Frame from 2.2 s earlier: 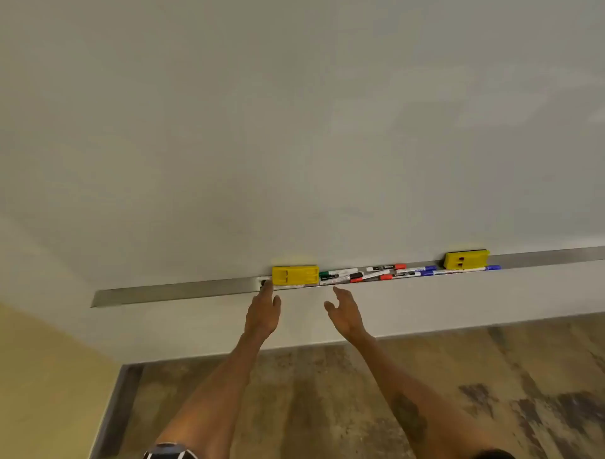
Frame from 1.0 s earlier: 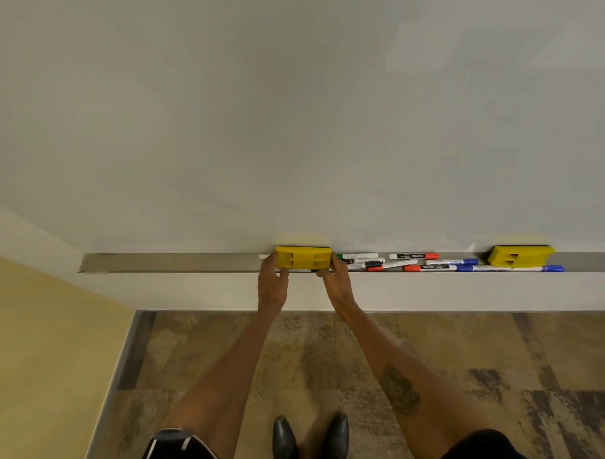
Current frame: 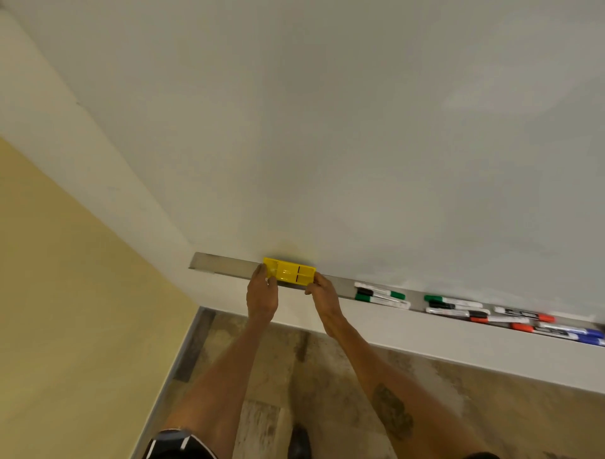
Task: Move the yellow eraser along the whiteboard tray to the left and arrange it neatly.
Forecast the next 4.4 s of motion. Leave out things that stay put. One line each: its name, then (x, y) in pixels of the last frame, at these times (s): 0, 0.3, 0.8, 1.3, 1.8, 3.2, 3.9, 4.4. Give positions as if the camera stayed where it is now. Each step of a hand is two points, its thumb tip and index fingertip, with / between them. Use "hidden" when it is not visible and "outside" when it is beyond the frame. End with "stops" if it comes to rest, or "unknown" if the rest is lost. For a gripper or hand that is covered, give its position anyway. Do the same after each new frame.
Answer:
yellow whiteboard eraser: (289, 273) (254, 267) (240, 264) (231, 263) (229, 263) hidden hidden hidden
left hand: (269, 274)/(264, 266) (237, 275)/(230, 263) (229, 275)/(220, 263) (225, 276)/(213, 259) (234, 264)/(226, 251) outside/(597, 325) outside outside
right hand: (307, 293)/(300, 283) (269, 284)/(263, 274) (251, 277)/(247, 273) (240, 280)/(239, 275) (246, 283)/(250, 269) outside outside outside

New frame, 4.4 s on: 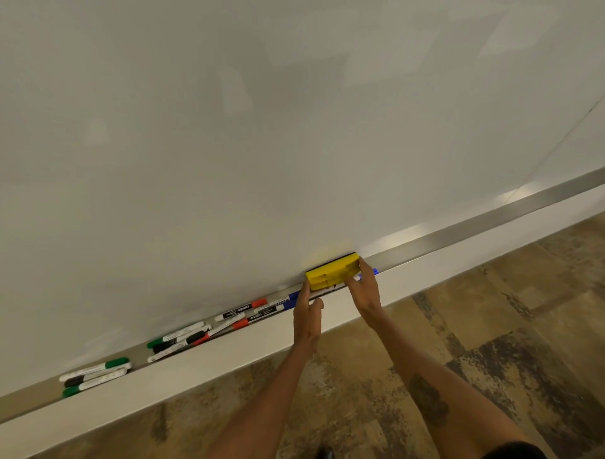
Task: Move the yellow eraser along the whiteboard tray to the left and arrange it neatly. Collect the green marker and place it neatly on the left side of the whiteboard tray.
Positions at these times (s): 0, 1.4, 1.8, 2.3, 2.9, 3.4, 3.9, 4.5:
yellow whiteboard eraser: (333, 272) outside outside outside outside outside stops
green-capped marker: (95, 382) (95, 382) (95, 382) (95, 382) (95, 382) (95, 382) (122, 370) (71, 410)
left hand: (319, 300)/(308, 277) outside outside outside outside (21, 435)/(23, 414) (66, 410)/(81, 402) (38, 410)/(55, 402)
right hand: (347, 274)/(358, 259) outside outside outside outside (64, 399)/(61, 384) (122, 373)/(110, 361) (98, 371)/(100, 362)

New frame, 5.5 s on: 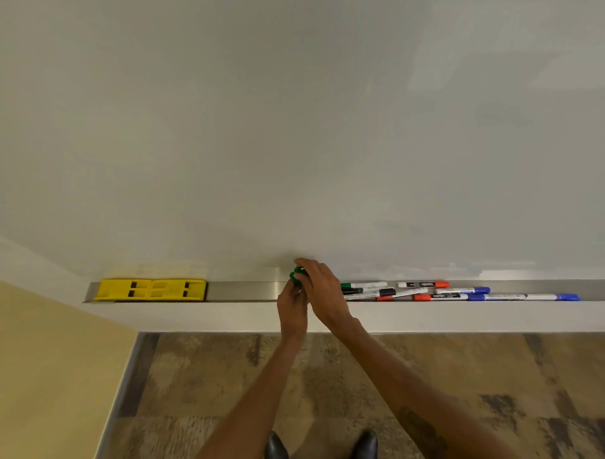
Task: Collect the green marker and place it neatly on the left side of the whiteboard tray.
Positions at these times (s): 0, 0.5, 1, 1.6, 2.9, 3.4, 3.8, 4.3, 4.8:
green-capped marker: (301, 285) (320, 315) (340, 307) (342, 297) (240, 297) (233, 298) (232, 298) stops
green-capped marker: (305, 277) (323, 309) (341, 302) (343, 292) (241, 292) (233, 292) stops
green-capped marker: (362, 285) (362, 285) (361, 285) (363, 283) (241, 285) (233, 286) stops
left hand: (303, 287)/(309, 283) (319, 306)/(319, 303) (339, 299)/(338, 294) (338, 287)/(339, 284) (224, 298)/(212, 294) (237, 318)/(222, 295) (234, 320)/(216, 296) (244, 312)/(232, 297) (292, 307)/(291, 305)
right hand: (302, 272)/(297, 261) (372, 294)/(360, 276) (379, 289)/(381, 281) (387, 283)/(386, 276) (258, 288)/(255, 283) (244, 286)/(245, 282) (253, 292)/(251, 283) (271, 292)/(267, 287) (320, 299)/(313, 291)

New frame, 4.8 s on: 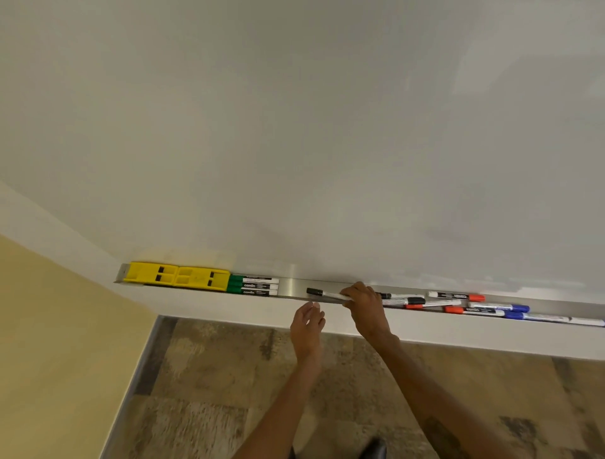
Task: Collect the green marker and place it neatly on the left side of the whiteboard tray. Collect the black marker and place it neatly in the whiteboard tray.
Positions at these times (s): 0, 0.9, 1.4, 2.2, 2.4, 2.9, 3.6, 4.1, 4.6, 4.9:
black-capped marker: (333, 294) (376, 324) (369, 315) (367, 324) (362, 327) (352, 315) (324, 307) (304, 295) stops
black-capped marker: (400, 302) (395, 299) (397, 290) (368, 318) (363, 321) (352, 308) (324, 301) (305, 289) stops
black-capped marker: (398, 296) (398, 296) (398, 296) (398, 296) (396, 301) (353, 299) (323, 293) (306, 282) stops
left hand: (319, 307)/(317, 305) (372, 310)/(373, 309) (367, 303)/(366, 300) (364, 313)/(365, 310) (358, 315)/(355, 310) (353, 305)/(348, 299) (321, 297)/(318, 295) (316, 311)/(305, 285) (309, 316)/(294, 288) (311, 315)/(296, 289)
right hand: (348, 301)/(341, 292) (409, 306)/(400, 288) (426, 306)/(408, 290) (402, 299)/(387, 287) (406, 305)/(393, 292) (361, 300)/(355, 290) (348, 301)/(344, 296) (326, 286)/(326, 283) (333, 289)/(330, 286) (334, 291)/(328, 291)

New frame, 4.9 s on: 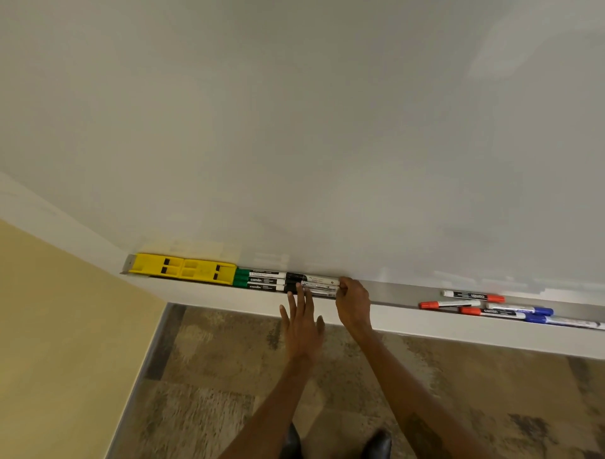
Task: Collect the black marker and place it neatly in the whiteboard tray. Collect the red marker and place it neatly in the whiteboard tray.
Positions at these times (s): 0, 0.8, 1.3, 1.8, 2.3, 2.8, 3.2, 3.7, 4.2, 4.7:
red-capped marker: (450, 304) (442, 305) (421, 307) (430, 327) (429, 325) (424, 325) (424, 332) (424, 325) (389, 319) (376, 299)
red-capped marker: (474, 295) (474, 295) (474, 295) (473, 299) (456, 298) (434, 317) (429, 325) (430, 320) (392, 313) (377, 291)
red-capped marker: (493, 313) (493, 313) (493, 313) (493, 313) (493, 313) (493, 313) (487, 313) (439, 313) (396, 307) (379, 285)
left hand: (319, 312)/(304, 286) (429, 326)/(424, 321) (429, 304)/(430, 298) (444, 313)/(435, 308) (435, 313)/(435, 311) (429, 312)/(429, 306) (430, 317)/(426, 314) (441, 312)/(435, 308) (391, 305)/(392, 302) (380, 311)/(365, 287)
right hand: (344, 289)/(337, 288) (459, 312)/(442, 298) (433, 321)/(426, 306) (488, 314)/(483, 300) (466, 303)/(463, 295) (461, 327)/(458, 318) (485, 319)/(474, 306) (443, 309)/(429, 301) (425, 316)/(419, 310) (405, 291)/(399, 286)

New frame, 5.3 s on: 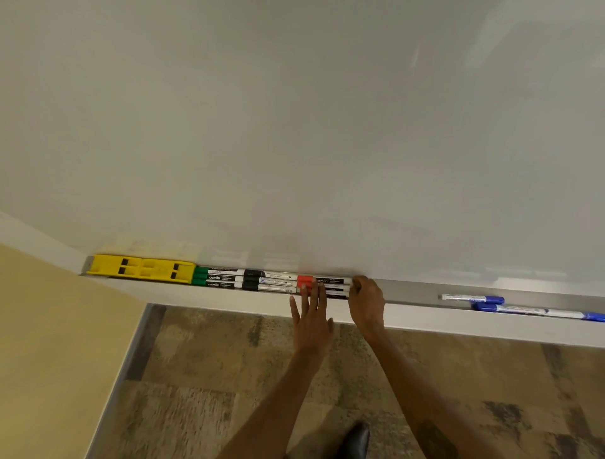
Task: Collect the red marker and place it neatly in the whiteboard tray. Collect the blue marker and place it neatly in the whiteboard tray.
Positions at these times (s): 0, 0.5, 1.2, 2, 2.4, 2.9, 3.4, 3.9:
blue-capped marker: (473, 298) (473, 298) (459, 293) (428, 317) (434, 321) (433, 312) (436, 330) (428, 317)
blue-capped marker: (510, 309) (510, 309) (510, 309) (510, 309) (495, 307) (442, 307) (442, 323) (437, 312)
blue-capped marker: (578, 315) (578, 315) (578, 315) (578, 315) (578, 315) (578, 315) (562, 314) (447, 297)
left hand: (330, 315)/(319, 282) (343, 310)/(334, 284) (405, 315)/(409, 315) (436, 306)/(435, 304) (444, 310)/(441, 308) (443, 303)/(438, 298) (440, 314)/(437, 313) (431, 302)/(428, 299)
right hand: (359, 285)/(353, 288) (365, 290)/(358, 293) (454, 311)/(446, 294) (521, 323)/(499, 299) (501, 312)/(484, 296) (477, 310)/(467, 293) (544, 331)/(536, 311) (481, 304)/(479, 301)

